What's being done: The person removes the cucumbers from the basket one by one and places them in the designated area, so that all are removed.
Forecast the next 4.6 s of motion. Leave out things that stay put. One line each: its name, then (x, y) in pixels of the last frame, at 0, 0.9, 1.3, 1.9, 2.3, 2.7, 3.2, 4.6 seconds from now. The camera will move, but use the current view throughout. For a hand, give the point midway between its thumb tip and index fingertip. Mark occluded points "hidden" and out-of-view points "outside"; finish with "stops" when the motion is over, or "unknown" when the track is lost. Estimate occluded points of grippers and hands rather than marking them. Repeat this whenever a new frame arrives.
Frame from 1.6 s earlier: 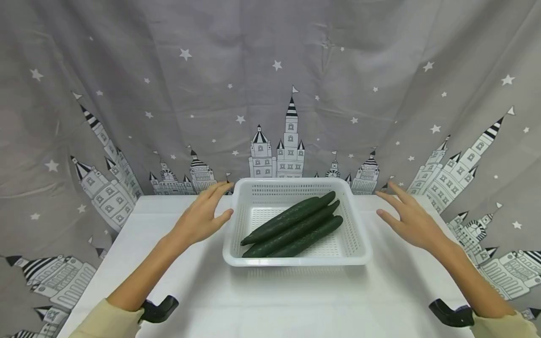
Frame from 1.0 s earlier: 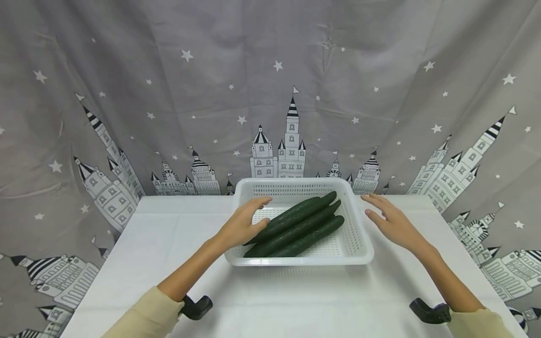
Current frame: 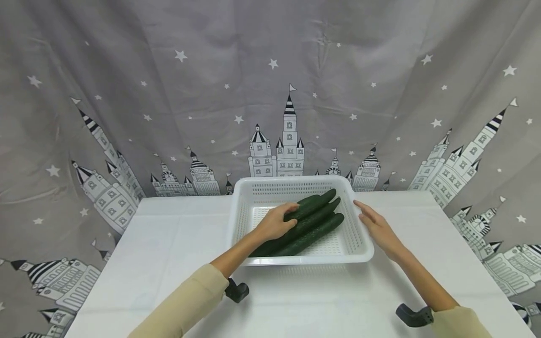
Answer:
long dark green cucumber: (293, 219) (293, 218) (292, 218) (294, 217) (293, 211) (294, 210) (281, 203) (209, 226)
left hand: (288, 213) (292, 212) (290, 214) (290, 213) (289, 208) (289, 205) (276, 199) (205, 205)

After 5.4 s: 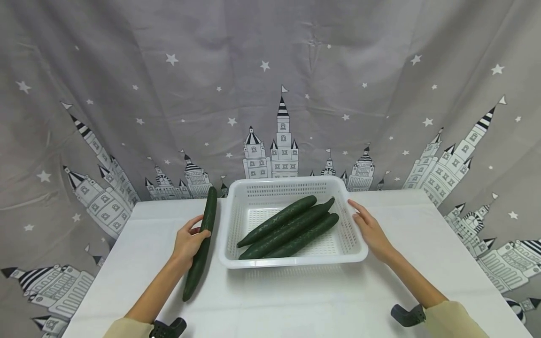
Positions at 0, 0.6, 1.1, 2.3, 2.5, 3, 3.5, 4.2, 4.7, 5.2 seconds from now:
left hand: (197, 223) (199, 229) (199, 230) (198, 229) (195, 227) (202, 210) (239, 210) (279, 220) (288, 222) (291, 225)

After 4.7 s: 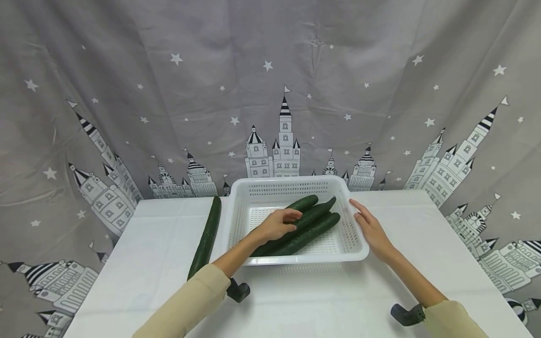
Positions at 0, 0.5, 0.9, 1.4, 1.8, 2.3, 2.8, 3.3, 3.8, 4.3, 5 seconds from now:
dark green cucumber with pointed tip: (293, 225) (294, 225) (294, 226) (294, 226) (289, 215) (276, 196) (244, 187) (205, 204) (187, 229) (187, 243) (190, 248)
left hand: (290, 221) (293, 223) (293, 222) (293, 221) (290, 206) (277, 184) (243, 171) (204, 187) (185, 206) (184, 220) (190, 224)

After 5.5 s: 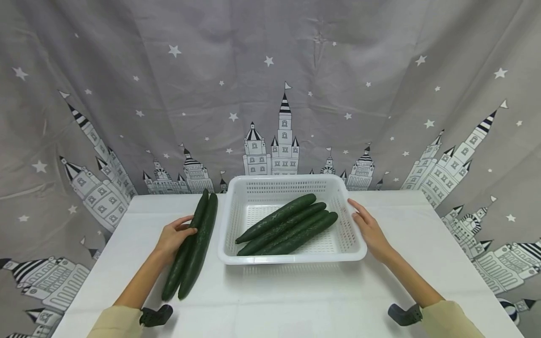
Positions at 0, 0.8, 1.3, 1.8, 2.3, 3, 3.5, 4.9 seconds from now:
dark green cucumber with rounded end: (303, 237) (303, 237) (303, 237) (303, 237) (303, 237) (303, 237) (302, 236) (285, 210)
left hand: (186, 222) (177, 218) (200, 207) (247, 210) (283, 222) (297, 233) (298, 237) (285, 206)

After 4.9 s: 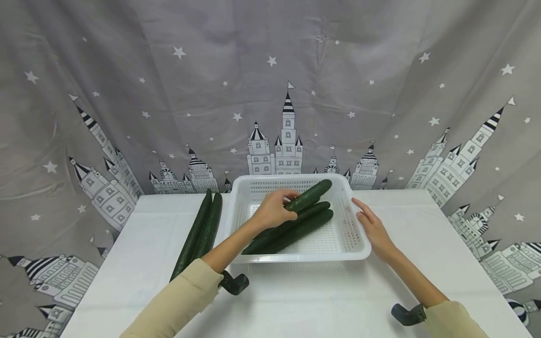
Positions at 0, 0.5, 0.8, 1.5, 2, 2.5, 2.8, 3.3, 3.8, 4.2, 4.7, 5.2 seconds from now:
dark green cucumber with rounded end: (288, 209) (250, 198) (215, 204) (181, 225) (176, 234) (180, 240) stops
left hand: (288, 205) (249, 191) (213, 193) (176, 210) (171, 219) (176, 224) (176, 224) (175, 225) (179, 207) (218, 199) (259, 200) (276, 208)

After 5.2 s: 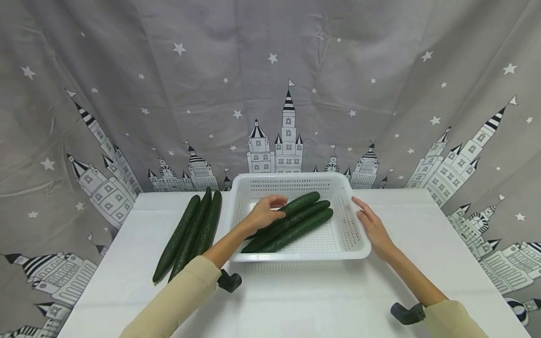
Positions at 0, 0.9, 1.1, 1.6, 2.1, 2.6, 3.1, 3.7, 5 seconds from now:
tapered dark green cucumber: (281, 214) (281, 214) (281, 213) (281, 207) (272, 198) (245, 187) (200, 195) (164, 223) (165, 237)
left hand: (276, 207) (280, 207) (281, 207) (281, 201) (273, 189) (244, 178) (197, 184) (162, 201) (163, 220)

